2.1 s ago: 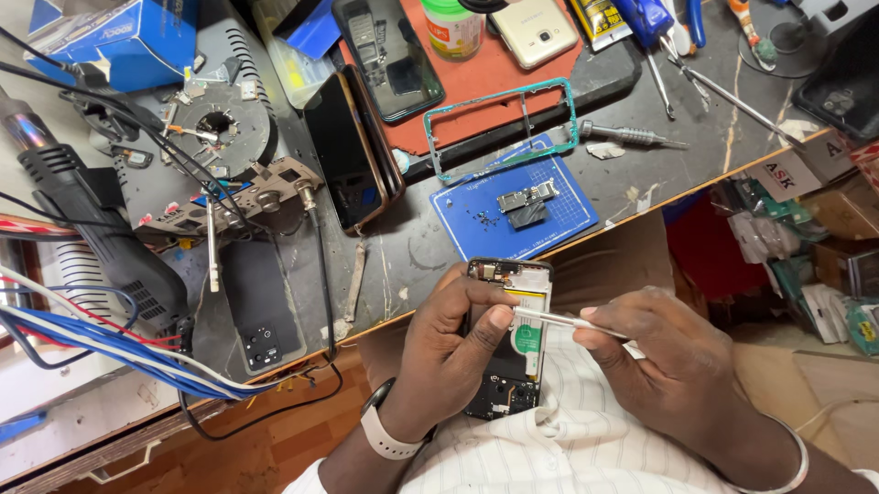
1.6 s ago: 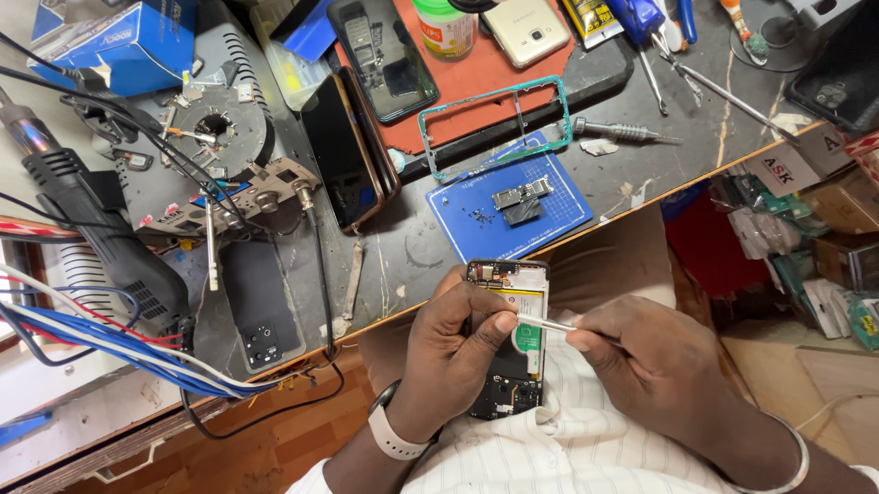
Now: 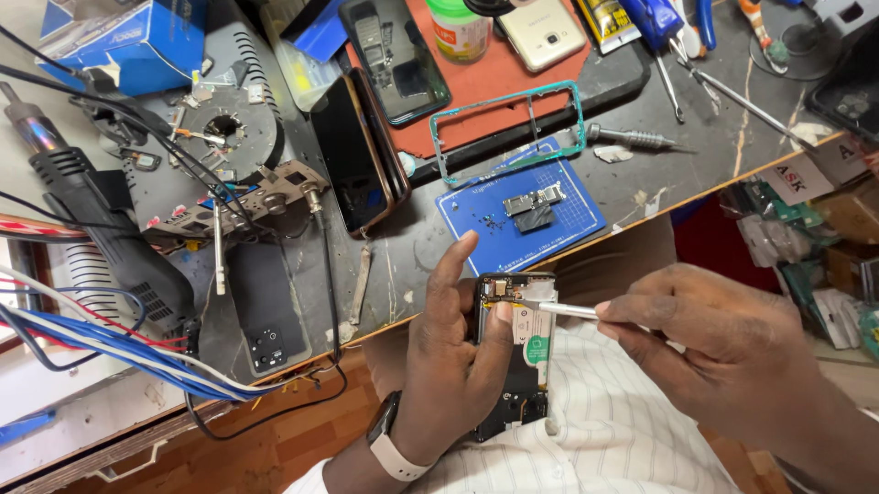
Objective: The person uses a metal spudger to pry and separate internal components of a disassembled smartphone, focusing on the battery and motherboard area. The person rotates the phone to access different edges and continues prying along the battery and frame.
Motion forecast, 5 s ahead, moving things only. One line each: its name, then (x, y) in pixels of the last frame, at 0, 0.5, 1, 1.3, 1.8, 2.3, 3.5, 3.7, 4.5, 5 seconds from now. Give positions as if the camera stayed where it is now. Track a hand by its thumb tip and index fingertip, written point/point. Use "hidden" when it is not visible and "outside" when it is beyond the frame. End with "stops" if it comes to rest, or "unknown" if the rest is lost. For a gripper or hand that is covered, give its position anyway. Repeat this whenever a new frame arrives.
silver metal spudger: (611, 316) (601, 303) (596, 301) (598, 302) (595, 304) (588, 302) (582, 298) (582, 296) (577, 290) (580, 281)
left hand: (502, 310)/(467, 235) (502, 306)/(481, 240) (504, 304)/(505, 261) (507, 303)/(512, 263) (500, 305)/(516, 264) (478, 302)/(503, 268) (459, 315)/(479, 269) (455, 316)/(477, 273) (454, 317)/(471, 282) (460, 314)/(469, 289)
right hand: (613, 337)/(608, 312) (593, 317)/(596, 293) (584, 312)/(590, 291) (586, 314)/(588, 293) (589, 314)/(587, 294) (581, 313)/(581, 295) (567, 311)/(572, 293) (568, 310)/(567, 291) (561, 305)/(556, 294) (566, 297)/(561, 288)

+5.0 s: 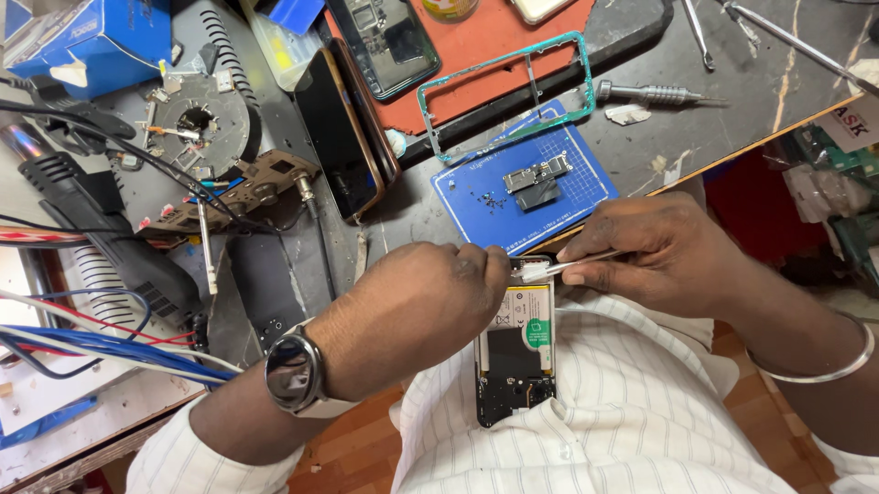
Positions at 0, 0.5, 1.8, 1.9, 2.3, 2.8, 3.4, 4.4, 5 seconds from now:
opened smartphone with exposed battery: (516, 339) (512, 339) (544, 350) (546, 344) (544, 335) (540, 336) (545, 342) (550, 348) (554, 342)
silver metal spudger: (591, 259) (588, 264) (720, 350) (709, 343) (644, 306) (612, 338) (646, 252) (630, 193) (637, 187)
left hand: (462, 299)/(471, 273) (453, 303)/(471, 265) (514, 300)/(524, 266) (518, 296)/(527, 262) (524, 274)/(531, 250) (524, 273)/(531, 251) (528, 279)/(538, 261) (533, 283)/(548, 262) (547, 319)/(554, 261)
right hand: (575, 277)/(570, 267) (569, 281)/(565, 268) (662, 345)/(671, 309) (635, 333)/(646, 305) (582, 290)/(594, 272) (563, 301)/(565, 287) (592, 275)/(584, 257) (601, 230)/(592, 225) (612, 220)/(605, 215)

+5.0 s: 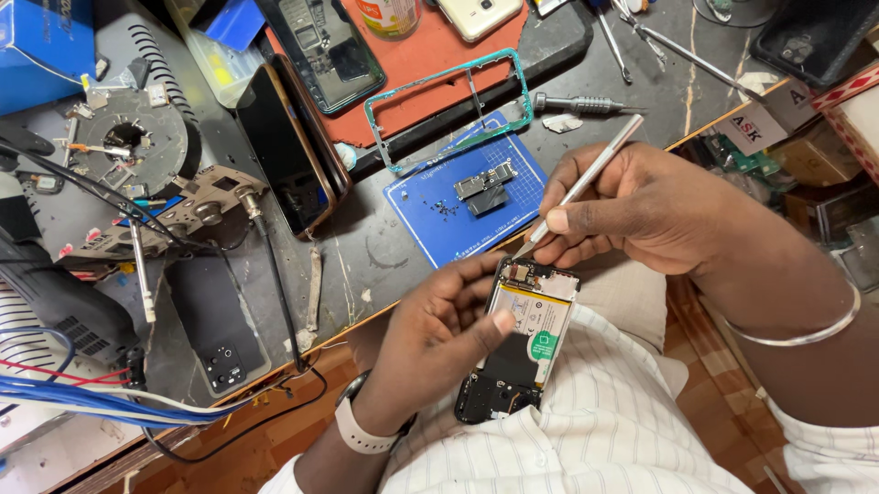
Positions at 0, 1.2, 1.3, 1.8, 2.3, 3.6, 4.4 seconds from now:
opened smartphone with exposed battery: (518, 342) (473, 369) (470, 369) (462, 369) (457, 384) (455, 350) (452, 340)
silver metal spudger: (580, 187) (623, 274) (619, 272) (600, 270) (580, 249) (545, 288) (533, 285)
left hand: (509, 319)/(511, 263) (489, 350)/(516, 300) (488, 348)/(515, 298) (478, 346)/(500, 298) (478, 373)/(506, 318) (431, 334)/(436, 310) (430, 323)/(434, 297)
right hand: (560, 218)/(554, 216) (559, 295)/(556, 282) (554, 293)/(551, 280) (543, 291)/(531, 276) (545, 303)/(533, 291) (528, 332)/(510, 278) (525, 317)/(503, 273)

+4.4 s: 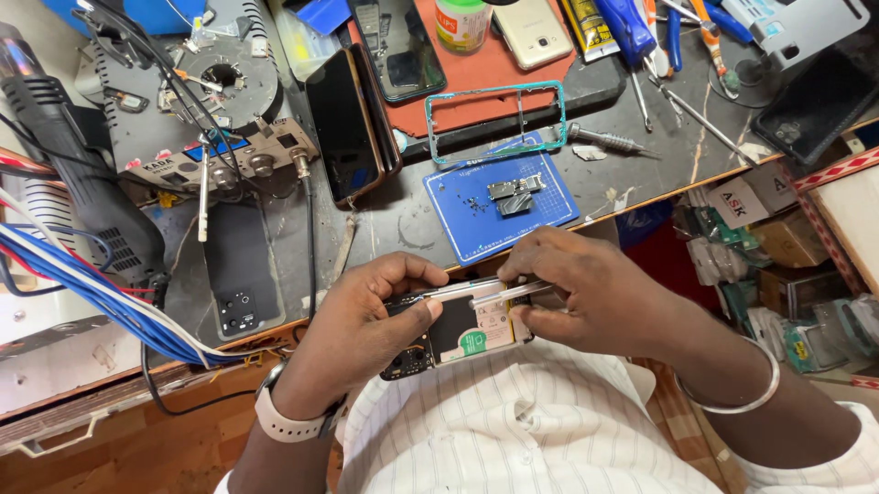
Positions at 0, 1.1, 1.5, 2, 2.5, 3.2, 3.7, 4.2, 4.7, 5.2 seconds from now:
opened smartphone with exposed battery: (455, 327) (454, 249) (450, 245) stops
silver metal spudger: (538, 287) (521, 238) (529, 239) (502, 236) (536, 212) (524, 204) (528, 199) (526, 186) (543, 185) (507, 223)
left hand: (437, 306)/(444, 284) (423, 258)/(416, 238) (419, 257)/(412, 237) (420, 255)/(411, 238) (423, 256)/(414, 239) (424, 256)/(413, 240) (425, 255)/(414, 239) (426, 254)/(415, 238) (423, 254)/(412, 238) (419, 254)/(410, 238)
right hand: (527, 316)/(513, 272) (500, 224)/(514, 204) (506, 216)/(519, 197) (505, 211)/(511, 201) (500, 227)/(510, 216) (503, 216)/(508, 214) (501, 222)/(507, 221) (500, 214)/(515, 207) (505, 220)/(503, 201) (490, 241)/(493, 215)

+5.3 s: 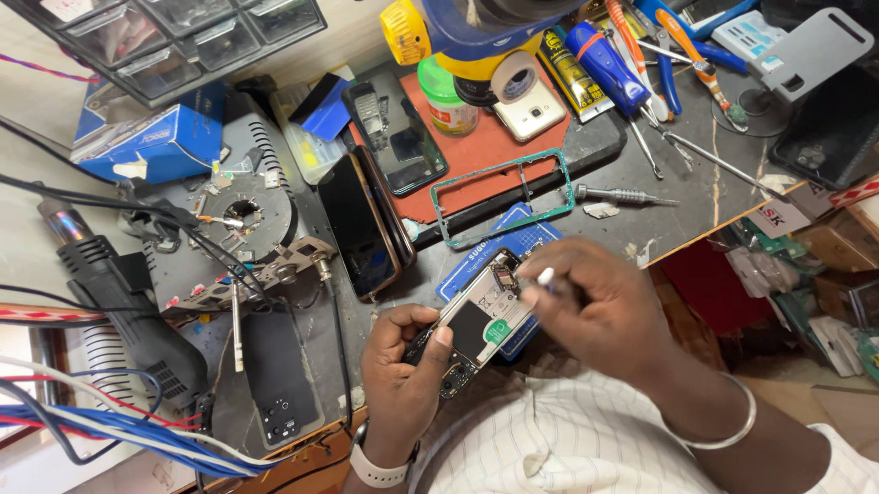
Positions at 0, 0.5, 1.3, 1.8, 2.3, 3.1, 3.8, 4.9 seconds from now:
opened smartphone with exposed battery: (475, 321) (483, 332) (471, 335) (435, 299) (445, 291) stops
silver metal spudger: (556, 284) (548, 248) (561, 274) (587, 261) (617, 308) (606, 291) (591, 264) (605, 273)
left hand: (445, 331)/(434, 315) (452, 340)/(443, 322) (431, 336)/(423, 302) (458, 304)/(455, 261) (467, 296)/(468, 260) (471, 298)/(467, 263) (459, 295)/(462, 257) (470, 296)/(469, 262)
right hand: (531, 296)/(529, 276) (523, 277)/(518, 262) (543, 306)/(523, 302) (560, 291)/(536, 309) (568, 308)/(567, 295) (558, 298)/(562, 290) (562, 280)/(557, 269) (553, 285)/(562, 284)

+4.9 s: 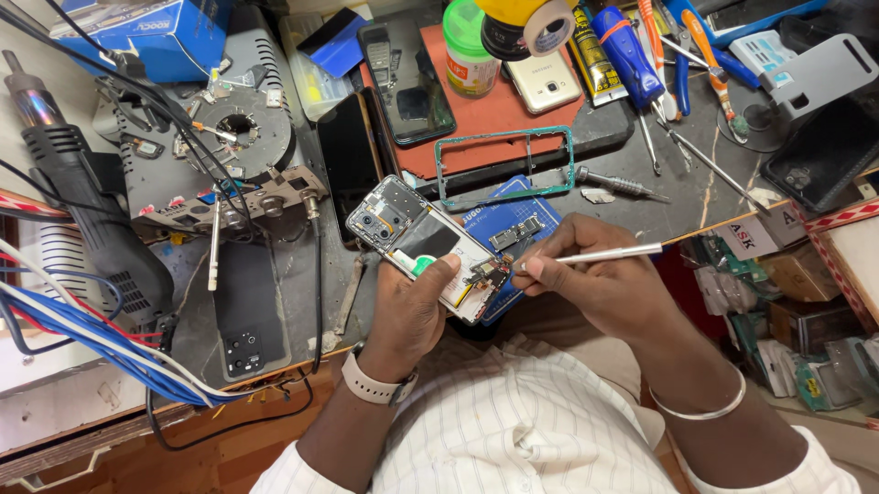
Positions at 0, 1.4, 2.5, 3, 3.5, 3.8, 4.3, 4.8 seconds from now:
opened smartphone with exposed battery: (429, 250) (427, 249) (425, 237) (483, 156) (476, 172) (448, 225) (221, 448) outside
silver metal spudger: (588, 257) (528, 299) (542, 274) (559, 241) (572, 212) (591, 208) (591, 198) (584, 192)
left hand: (453, 260)/(457, 227) (465, 262)/(462, 240) (460, 247)/(464, 246) (526, 182)/(526, 196) (512, 191)/(510, 201) (478, 238)/(478, 234) (187, 479)/(161, 429) outside
right hand: (536, 261)/(545, 262) (506, 261)/(512, 253) (519, 244)/(528, 235) unknown

